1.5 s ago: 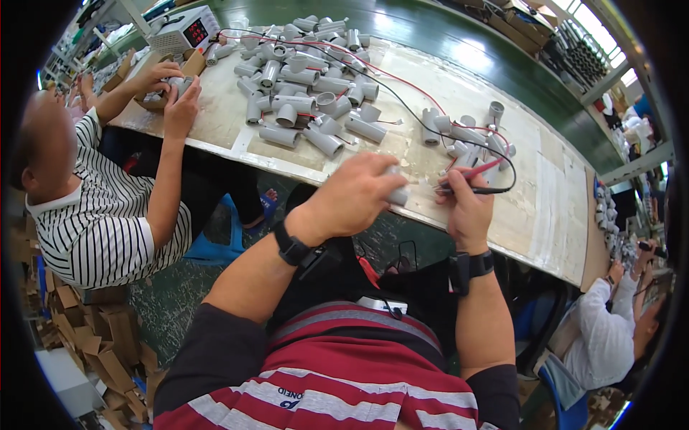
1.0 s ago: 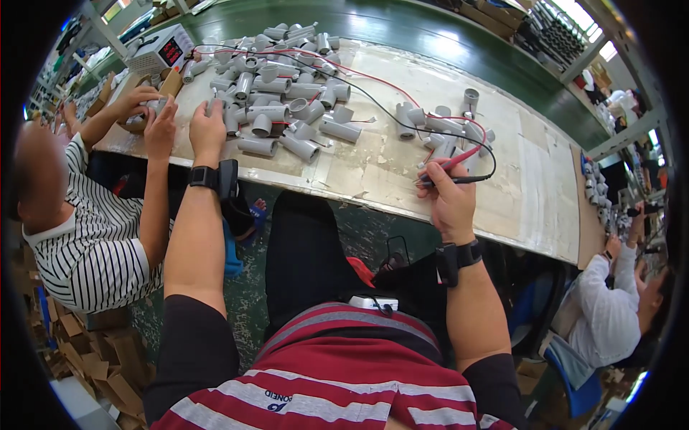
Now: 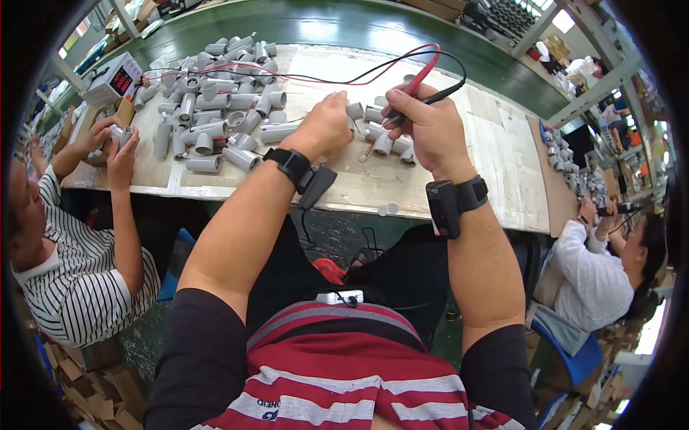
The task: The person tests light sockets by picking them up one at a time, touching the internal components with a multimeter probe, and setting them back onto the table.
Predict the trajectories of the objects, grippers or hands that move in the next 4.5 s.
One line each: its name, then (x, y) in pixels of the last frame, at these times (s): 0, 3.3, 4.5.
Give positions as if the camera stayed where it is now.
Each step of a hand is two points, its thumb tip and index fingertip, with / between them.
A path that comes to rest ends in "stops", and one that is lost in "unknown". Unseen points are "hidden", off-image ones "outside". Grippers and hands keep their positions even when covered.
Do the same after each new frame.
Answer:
gray plastic light socket: (353, 112) (324, 168) (324, 168)
left hand: (346, 124)/(342, 92) (332, 189)/(319, 148) (333, 189)/(324, 149)

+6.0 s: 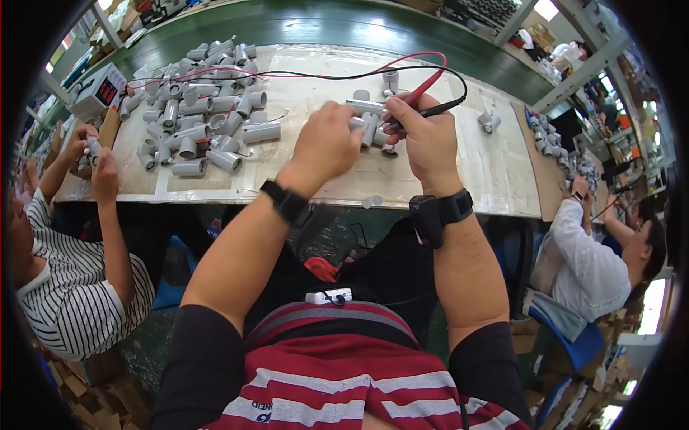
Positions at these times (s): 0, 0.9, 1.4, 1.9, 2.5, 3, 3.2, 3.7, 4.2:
red and black test probes: (415, 104) (387, 135) (352, 151) (350, 151) (344, 152) (345, 152) (341, 152) (380, 154) (375, 149)
gray plastic light socket: (356, 125) (304, 156) (302, 165) (302, 165) (303, 166) (303, 166) (297, 167) (220, 144) (140, 123)
left hand: (361, 135)/(352, 118) (309, 165)/(307, 131) (308, 180)/(307, 141) (310, 181)/(309, 142) (309, 181)/(306, 143) (309, 182)/(307, 143) (306, 181)/(304, 142) (238, 147)/(212, 128) (143, 120)/(128, 126)
right hand: (394, 100)/(390, 101) (369, 128)/(365, 130) (329, 155)/(331, 157) (327, 157)/(330, 157) (324, 157)/(328, 158) (324, 157)/(329, 158) (323, 157)/(325, 159) (357, 149)/(355, 148) (355, 145)/(352, 145)

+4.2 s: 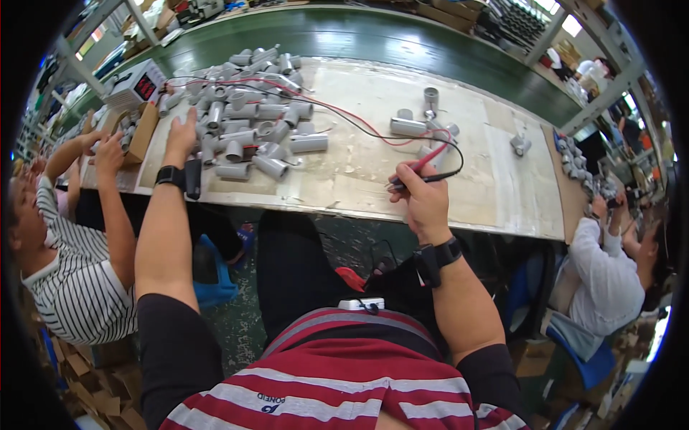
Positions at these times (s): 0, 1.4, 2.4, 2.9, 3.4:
red and black test probes: (424, 170) (433, 153) (417, 165) (416, 165) (411, 164)
gray plastic light socket: (407, 126) (365, 185) (380, 194) (381, 194) (379, 185)
left hand: (193, 114)/(176, 118) (362, 199)/(358, 165) (373, 204)/(393, 176) (375, 202)/(394, 177) (380, 201)/(384, 170)
right hand: (406, 164)/(403, 164) (414, 150)/(413, 151) (399, 166)/(398, 168) (396, 167)/(396, 169) (393, 168)/(395, 171)

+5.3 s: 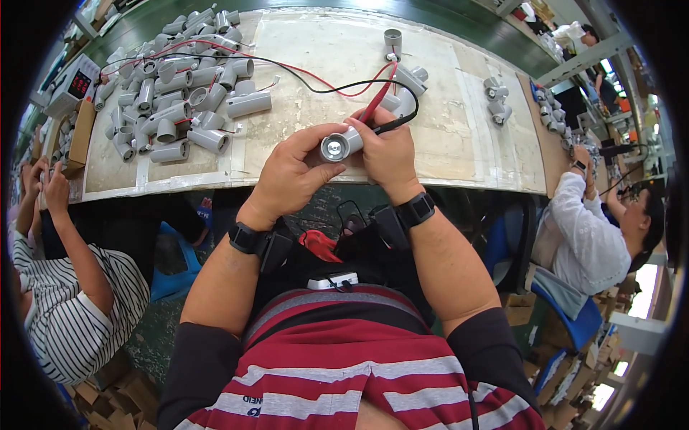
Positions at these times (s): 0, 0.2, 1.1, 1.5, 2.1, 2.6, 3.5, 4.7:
red and black test probes: (372, 116) (373, 116) (373, 116) (373, 117) (374, 117) (386, 118) (385, 119) (391, 122)
gray plastic light socket: (340, 145) (340, 146) (336, 144) (336, 144) (336, 144) (337, 148) (338, 148) (115, 162)
left hand: (341, 167)/(344, 130) (342, 168)/(344, 131) (338, 167)/(342, 132) (338, 167)/(342, 130) (338, 168)/(342, 131) (338, 170)/(344, 133) (337, 169)/(344, 134) (107, 157)/(109, 161)

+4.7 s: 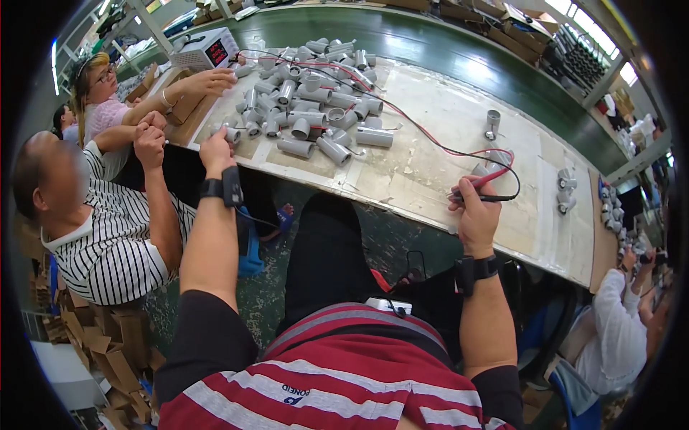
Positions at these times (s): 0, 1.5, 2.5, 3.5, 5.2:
red and black test probes: (479, 189) (514, 159) (461, 170) (466, 177) hidden
gray plastic light socket: (483, 175) (426, 180) (418, 191) (427, 195) (426, 196)
left hand: (221, 126)/(221, 130) (429, 196)/(421, 158) (425, 208)/(420, 169) (431, 215)/(431, 175) (429, 216)/(430, 176)
right hand: (465, 179)/(463, 177) (495, 159)/(494, 160) (445, 168)/(444, 169) (447, 175)/(448, 176) unknown

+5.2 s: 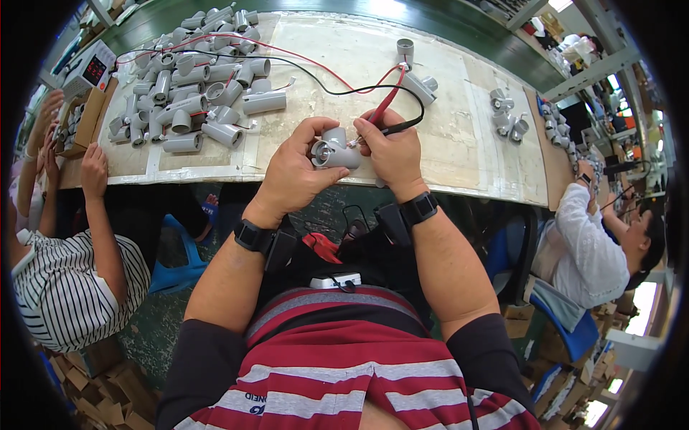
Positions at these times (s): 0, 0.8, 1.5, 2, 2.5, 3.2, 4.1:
red and black test probes: hidden (409, 121) (392, 120) (469, 42) (475, 67) (417, 96) (384, 124)
gray plastic light socket: (336, 152) (308, 135) (138, 82) hidden hidden hidden hidden
gray plastic light socket: (405, 53) (405, 53) (405, 53) (408, 46) (400, 41) (326, 124) (328, 127)
left hand: (346, 172)/(337, 127) (313, 153)/(295, 112) (149, 83)/(128, 84) (411, 80)/(412, 51) (415, 56)/(404, 44) (332, 131)/(326, 100) (338, 131)/(315, 108)

